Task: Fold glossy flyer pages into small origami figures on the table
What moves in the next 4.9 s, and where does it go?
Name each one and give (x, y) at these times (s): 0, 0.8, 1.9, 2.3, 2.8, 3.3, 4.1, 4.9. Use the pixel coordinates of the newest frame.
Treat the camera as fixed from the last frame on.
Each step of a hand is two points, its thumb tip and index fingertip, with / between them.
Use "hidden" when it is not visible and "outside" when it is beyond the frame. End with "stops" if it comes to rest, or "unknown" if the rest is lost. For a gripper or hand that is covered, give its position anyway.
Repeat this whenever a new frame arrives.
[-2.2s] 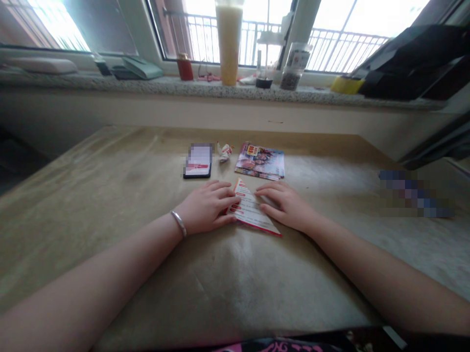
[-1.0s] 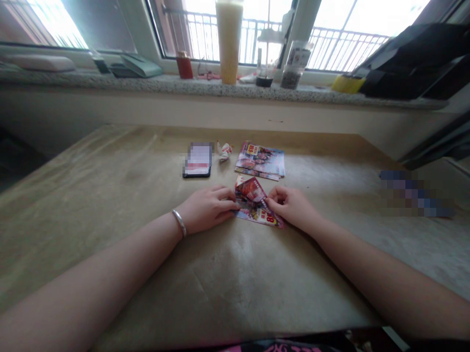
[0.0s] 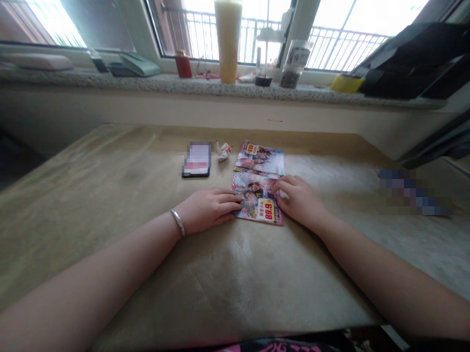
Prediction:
glossy square flyer sheet with red-bordered white back: (257, 199) (249, 201) (247, 201) (248, 197) (249, 194) (251, 203) (249, 202) (247, 204)
left hand: (235, 215)/(244, 208) (221, 202)/(223, 204) (231, 219)/(237, 208) (231, 209)/(230, 210) (228, 200)/(232, 188) (233, 211)/(241, 198) (236, 214)/(244, 204) (236, 208)/(245, 205)
right hand: (278, 196)/(272, 196) (266, 222)/(255, 208) (268, 213)/(251, 207) (269, 207)/(267, 214) (268, 196)/(275, 204) (271, 200)/(270, 203) (260, 212)/(253, 199) (261, 208)/(249, 200)

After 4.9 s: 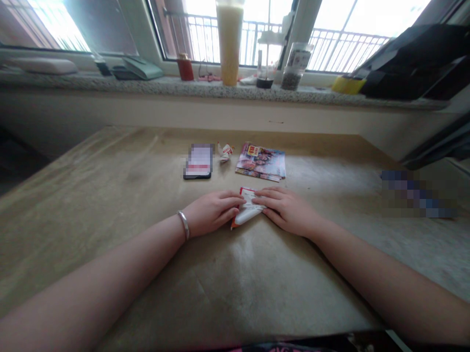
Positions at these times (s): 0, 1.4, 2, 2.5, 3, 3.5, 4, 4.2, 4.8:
left hand: (239, 210)/(247, 207) (243, 206)/(247, 193) (244, 205)/(250, 194) (244, 206)/(249, 194) (248, 213)/(248, 196) (247, 214)/(250, 197) stops
right hand: (263, 210)/(251, 202) (258, 215)/(248, 198) (257, 215)/(248, 197) (260, 215)/(253, 205) (261, 214)/(255, 209) (263, 215)/(259, 212) (268, 214)/(265, 218) stops

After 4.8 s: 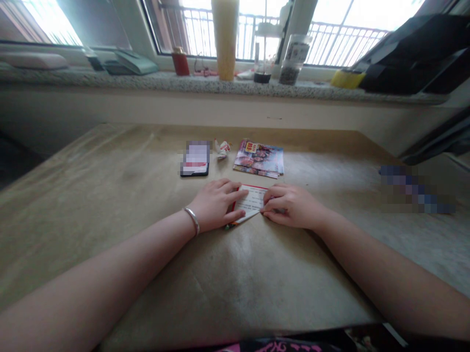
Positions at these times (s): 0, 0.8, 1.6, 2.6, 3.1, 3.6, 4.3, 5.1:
glossy square flyer sheet with red-bordered white back: (251, 200) (252, 200) (252, 200) (252, 199) (252, 191) (252, 192) (249, 192) (247, 192)
left hand: (245, 213)/(248, 194) (245, 213)/(248, 194) (245, 213)/(248, 194) (242, 206)/(248, 192) (245, 212)/(252, 209) (247, 219)/(255, 208) (236, 209)/(242, 207) (222, 204)/(225, 207)
right hand: (266, 214)/(264, 216) (282, 201)/(280, 204) (288, 197)/(290, 201) (270, 205)/(265, 206) (264, 205)/(257, 204) stops

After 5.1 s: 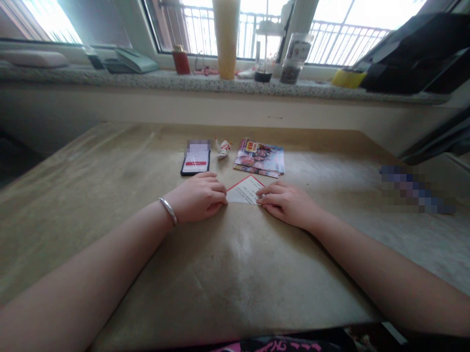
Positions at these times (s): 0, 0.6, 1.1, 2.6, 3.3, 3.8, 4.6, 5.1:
left hand: (223, 203)/(226, 206) (210, 201)/(214, 206) (203, 201)/(209, 207) (208, 201)/(217, 208) (209, 196)/(213, 206) (228, 200)/(232, 187) (221, 191)/(228, 186) (223, 190)/(232, 190)
right hand: (264, 205)/(259, 206) (264, 205)/(258, 206) (265, 205)/(259, 207) (292, 204)/(279, 210) (299, 201)/(291, 208) (272, 201)/(269, 194) (276, 194)/(277, 196) (273, 198)/(273, 201)

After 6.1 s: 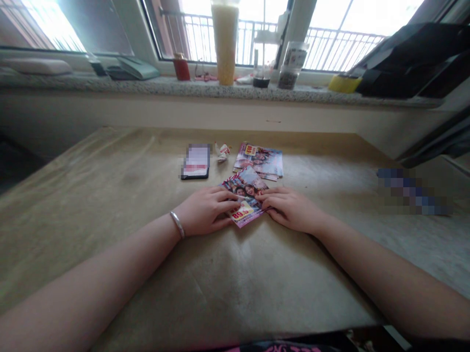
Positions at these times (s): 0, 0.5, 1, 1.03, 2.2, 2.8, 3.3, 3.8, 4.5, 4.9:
glossy square flyer sheet with red-bordered white back: (246, 197) (243, 193) (242, 191) (242, 192) (239, 194) (241, 189) stops
left hand: (235, 219)/(245, 207) (237, 224)/(241, 213) (236, 207)/(236, 209) (236, 206)/(235, 209) (231, 202)/(224, 202) (230, 198)/(230, 198) (233, 206)/(240, 200) (232, 205)/(236, 200) stops
right hand: (269, 210)/(261, 213) (261, 213)/(253, 217) (257, 214)/(250, 217) (258, 214)/(251, 217) (260, 210)/(250, 208) (260, 206)/(250, 203) (262, 204)/(251, 201) (261, 205)/(252, 202) (263, 204)/(256, 201) (263, 204)/(256, 202)

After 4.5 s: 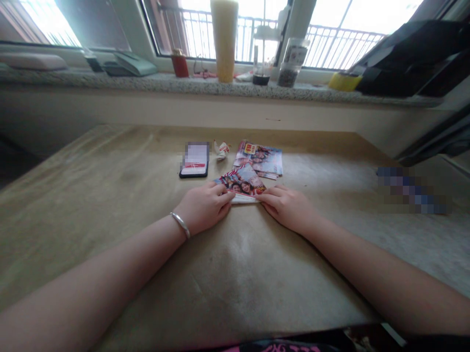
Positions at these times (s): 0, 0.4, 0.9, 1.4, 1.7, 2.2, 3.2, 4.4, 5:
left hand: (231, 204)/(234, 197) (232, 205)/(235, 198) (234, 206)/(239, 198) (239, 214)/(242, 197) (240, 214)/(246, 199) stops
right hand: (262, 203)/(255, 200) (263, 203)/(256, 201) (263, 204)/(255, 200) (264, 203)/(261, 203) (265, 203)/(261, 205) (273, 202)/(268, 205) (267, 205)/(261, 206) (295, 200)/(278, 205) (271, 205)/(261, 205)

